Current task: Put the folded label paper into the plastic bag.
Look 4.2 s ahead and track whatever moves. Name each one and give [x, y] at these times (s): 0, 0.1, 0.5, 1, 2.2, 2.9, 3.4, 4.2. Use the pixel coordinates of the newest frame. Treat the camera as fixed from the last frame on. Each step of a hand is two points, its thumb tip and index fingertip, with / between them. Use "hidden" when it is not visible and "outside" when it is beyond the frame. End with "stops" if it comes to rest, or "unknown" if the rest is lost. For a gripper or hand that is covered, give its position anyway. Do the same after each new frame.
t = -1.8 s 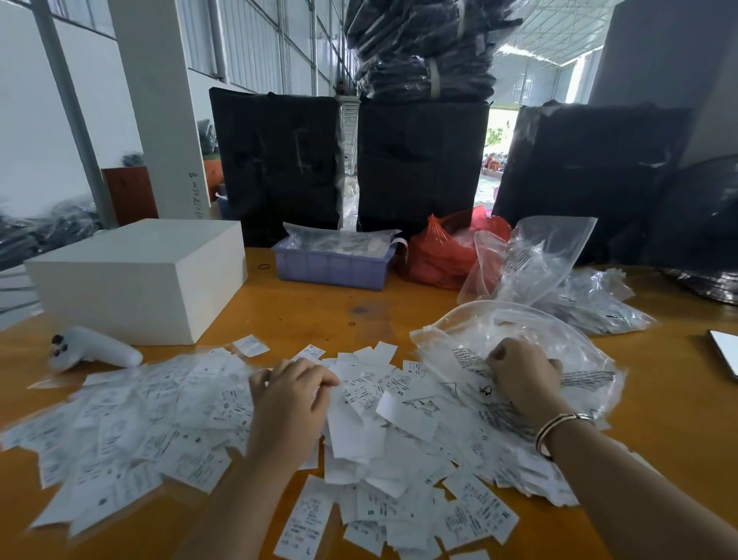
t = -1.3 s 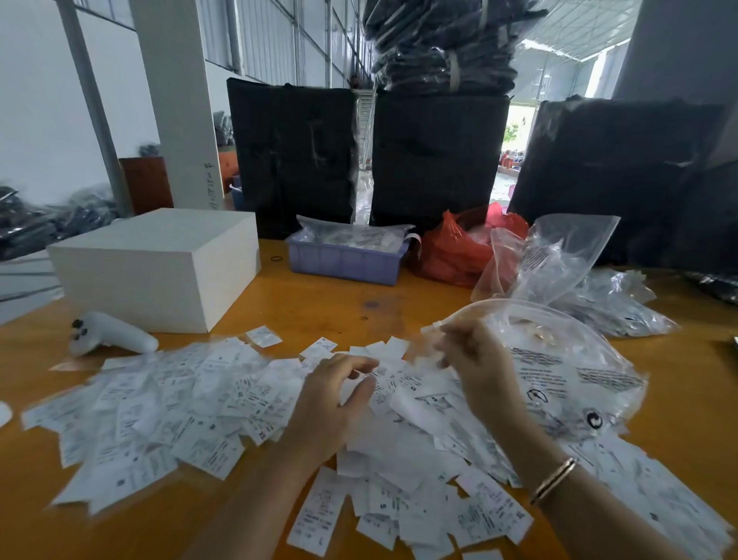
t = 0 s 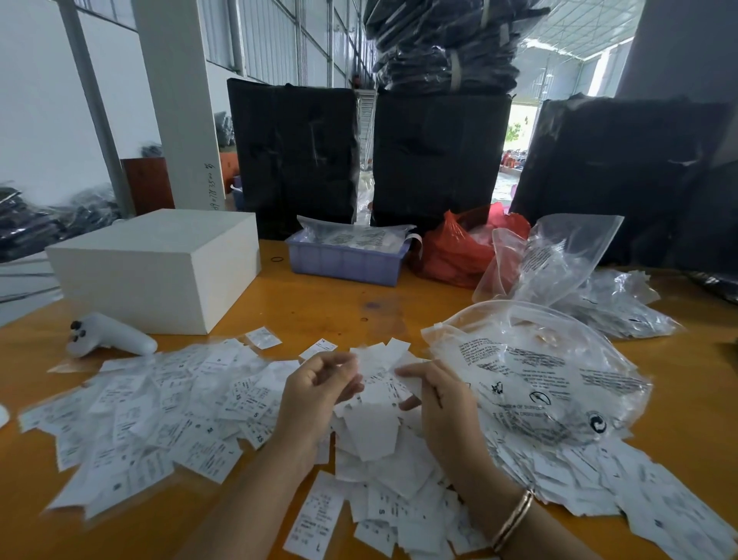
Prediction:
small clear plastic sleeve: [367, 365] [371, 365] [378, 376] [370, 367] [372, 386] [372, 387] [374, 392] [370, 384]
left hand: [352, 359]/[353, 354] [355, 358]/[357, 357] [382, 386]/[377, 365] [355, 362]/[355, 360] [376, 383]/[378, 377] [374, 382]/[375, 377] [381, 385]/[385, 382] [374, 377]/[374, 374]
right hand: [426, 374]/[397, 367] [418, 376]/[391, 366] [403, 372]/[396, 376] [414, 376]/[413, 353] [409, 380]/[406, 372] [408, 377]/[408, 375] [399, 384]/[395, 375] [412, 370]/[415, 369]

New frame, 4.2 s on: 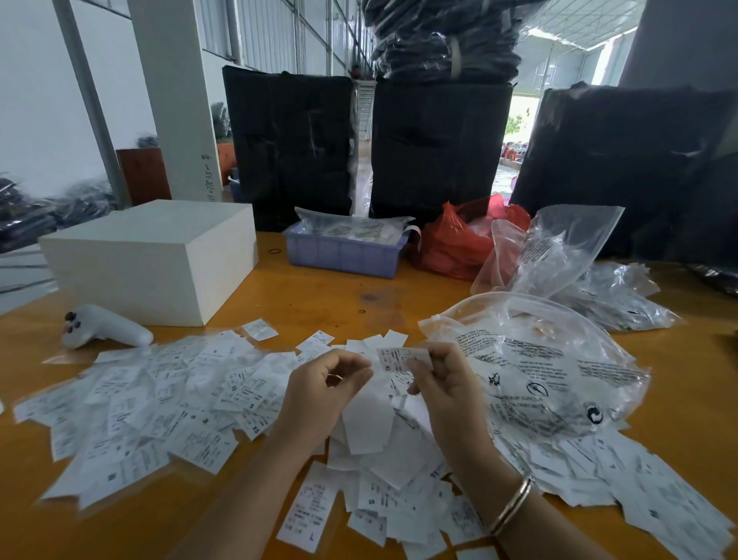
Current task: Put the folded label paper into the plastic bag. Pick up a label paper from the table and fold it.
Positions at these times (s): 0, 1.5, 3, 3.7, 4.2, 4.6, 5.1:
white printed label: [404, 359] [393, 368] [374, 380] [373, 378] hidden hidden hidden
left hand: [370, 369]/[371, 365] [380, 372]/[381, 369] [376, 369]/[376, 377] [369, 368]/[375, 357] [269, 367]/[260, 344] [350, 379]/[364, 378] [355, 381]/[372, 378]
right hand: [409, 361]/[412, 360] [397, 367]/[399, 363] [382, 383]/[374, 377] [393, 376]/[383, 368] [498, 311]/[483, 301] [508, 354]/[511, 363] [499, 309]/[500, 316]

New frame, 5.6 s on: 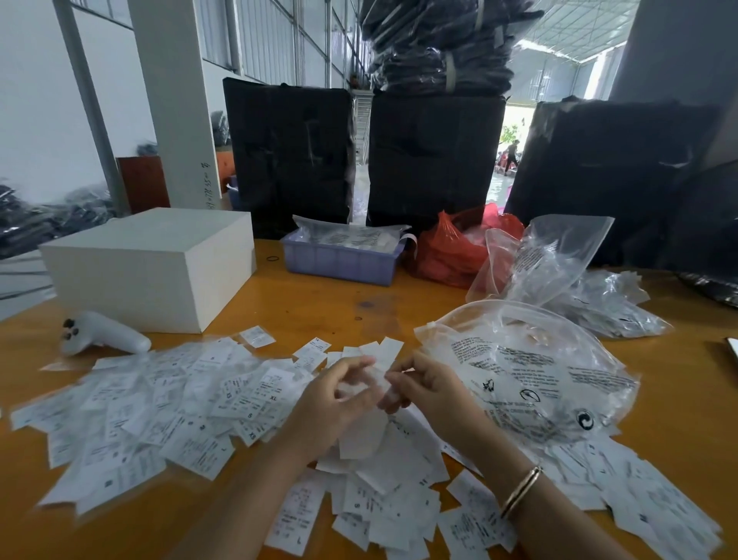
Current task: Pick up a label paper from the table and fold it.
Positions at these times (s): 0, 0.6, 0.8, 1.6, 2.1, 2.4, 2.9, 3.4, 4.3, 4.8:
white printed label: hidden hidden hidden [412, 377] [390, 381] [422, 361] [413, 356] [401, 372] [390, 373] [399, 361]
small clear plastic sleeve: [378, 384] [367, 365] [362, 366] [364, 378] [366, 380] [370, 382] [372, 385] [370, 384] [361, 382] [359, 378]
left hand: [390, 386]/[382, 362] [353, 364]/[366, 366] [362, 365]/[365, 380] [376, 385]/[365, 364] [379, 383]/[374, 366] [375, 382]/[375, 378] [378, 387]/[376, 379] [375, 383]/[375, 376] [367, 370]/[367, 374] [361, 365]/[360, 367]
right hand: [386, 374]/[386, 382] [401, 379]/[398, 363] [395, 386]/[396, 365] [408, 368]/[397, 359] [383, 377]/[378, 382] [415, 365]/[426, 322] [406, 353]/[422, 353] [394, 367]/[404, 368] [389, 370]/[394, 380] [400, 363]/[395, 364]

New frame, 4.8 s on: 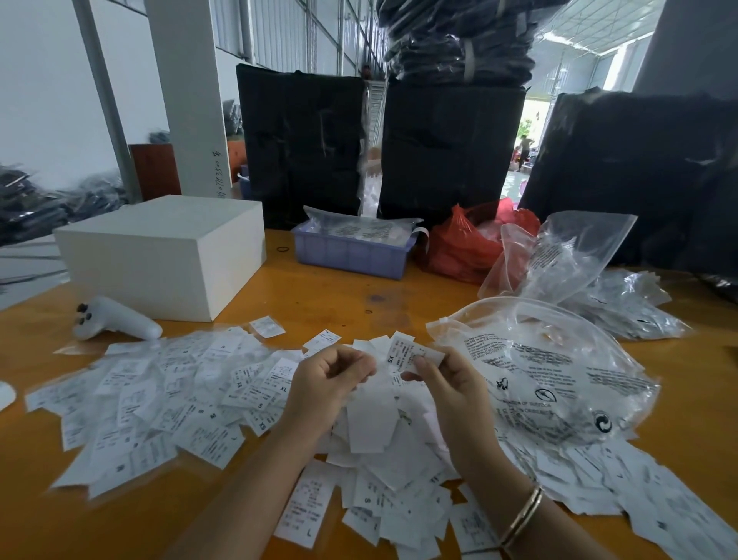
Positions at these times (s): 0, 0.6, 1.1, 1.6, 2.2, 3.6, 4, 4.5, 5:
white printed label: [413, 356] [408, 360] [409, 367] [402, 374] [423, 355] [411, 363] [409, 364] [402, 374] [411, 363]
right hand: [414, 358]/[409, 359] [409, 362]/[403, 362] [409, 364]/[408, 373] [404, 374]/[401, 378] [425, 358]/[422, 365] [412, 363]/[410, 372] [412, 363]/[412, 376] [405, 373]/[400, 381] [412, 366]/[406, 371]

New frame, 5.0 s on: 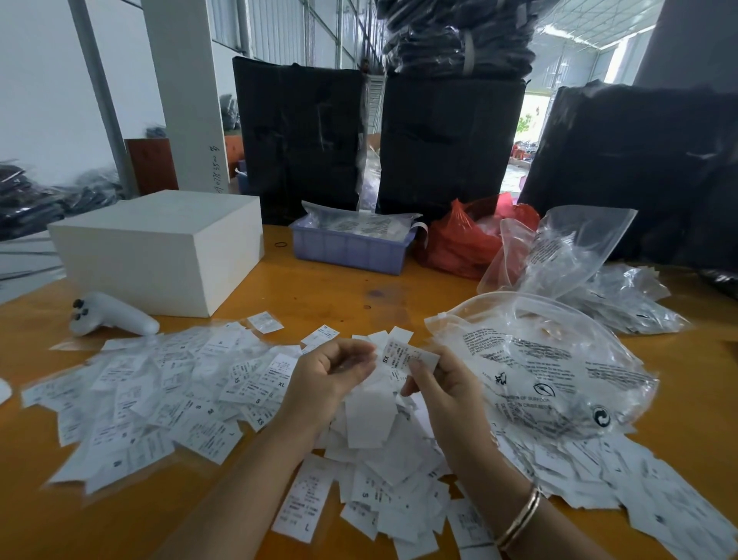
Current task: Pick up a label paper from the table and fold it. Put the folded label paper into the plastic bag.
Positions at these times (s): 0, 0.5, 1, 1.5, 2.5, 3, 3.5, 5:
white printed label: [409, 358] [403, 364] [391, 375] [361, 388] hidden hidden hidden hidden
small clear plastic sleeve: [370, 367] [370, 366] [372, 376] [361, 388] hidden hidden hidden hidden
small clear plastic sleeve: hidden hidden hidden hidden hidden hidden [508, 314] [362, 357]
left hand: [375, 363]/[375, 348] [376, 358]/[377, 346] [382, 359]/[386, 359] [373, 352]/[377, 353] [300, 356]/[312, 333] [348, 368]/[364, 365] [354, 365]/[370, 361] [355, 351]/[355, 355]
right hand: [411, 362]/[404, 366] [407, 366]/[398, 364] [396, 376]/[389, 361] [366, 386]/[359, 357] [515, 357]/[516, 364] [528, 324]/[536, 348] [512, 306]/[517, 311] [364, 428]/[355, 426]

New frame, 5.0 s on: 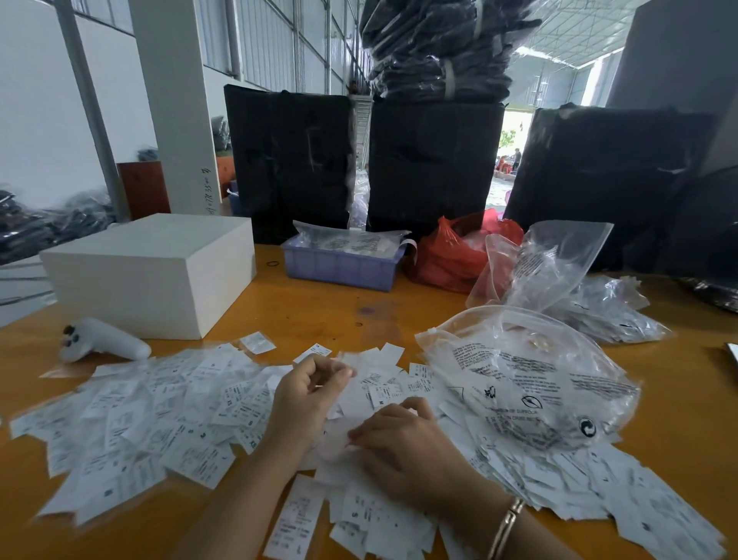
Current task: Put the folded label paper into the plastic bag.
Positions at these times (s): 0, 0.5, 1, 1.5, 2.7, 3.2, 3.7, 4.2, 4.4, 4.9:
white printed label: [341, 436] [405, 370] [422, 378] [404, 384] [402, 400] [399, 409] [392, 409] [370, 412] [356, 401] hidden
small clear plastic sleeve: [353, 375] [359, 379] [368, 386] [368, 389] [368, 403] [370, 410] [371, 410] [370, 412] [356, 401] hidden
left hand: [347, 370]/[346, 373] [367, 380]/[361, 367] [368, 384]/[377, 371] [370, 389]/[380, 371] [374, 404]/[373, 403] [375, 405]/[384, 401] [380, 407]/[384, 401] [378, 403]/[381, 394] [357, 381]/[363, 370] [281, 381]/[287, 355]
right hand: [356, 446]/[348, 445] [413, 376]/[403, 376] [421, 373]/[431, 375] [404, 381]/[395, 375] [394, 398]/[391, 374] [390, 407]/[385, 410] [399, 415]/[386, 392] [385, 408]/[381, 407] [392, 395]/[377, 380] [513, 369]/[519, 378]

